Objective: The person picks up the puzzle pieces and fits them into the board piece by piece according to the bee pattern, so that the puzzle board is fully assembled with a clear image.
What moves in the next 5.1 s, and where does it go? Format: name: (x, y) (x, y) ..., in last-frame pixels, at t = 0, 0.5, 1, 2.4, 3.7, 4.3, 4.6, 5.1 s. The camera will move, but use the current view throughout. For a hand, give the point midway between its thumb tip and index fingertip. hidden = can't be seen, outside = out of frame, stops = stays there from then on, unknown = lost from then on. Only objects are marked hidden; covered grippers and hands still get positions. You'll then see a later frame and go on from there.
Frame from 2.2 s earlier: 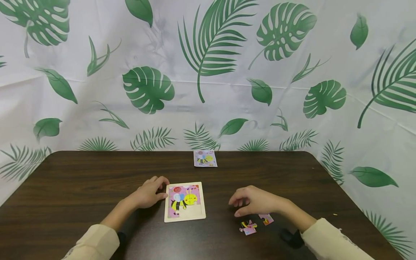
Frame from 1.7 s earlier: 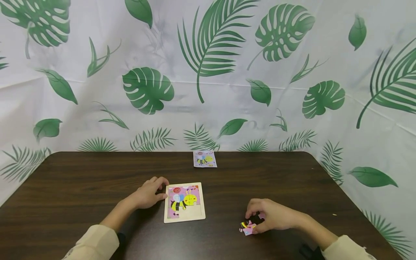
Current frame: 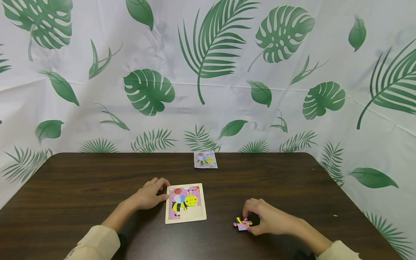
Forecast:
pink puzzle piece with yellow and black bee stripes: (243, 224) (225, 212) (204, 208) (185, 211) stops
right hand: (248, 224) (230, 213) (209, 208) (191, 213) (193, 210) (226, 205) (251, 209) (271, 216)

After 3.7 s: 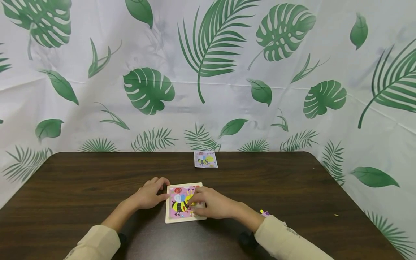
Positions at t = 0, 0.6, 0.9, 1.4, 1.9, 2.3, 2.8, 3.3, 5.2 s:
pink corner puzzle piece with orange patch: (266, 214) (266, 214) (266, 214) (266, 214) (267, 217) (267, 216) (267, 216) (260, 214) (195, 210)
right hand: (193, 209) (226, 204) (251, 208) (271, 215) (269, 218) (270, 218) (271, 217) (264, 215) (200, 210)

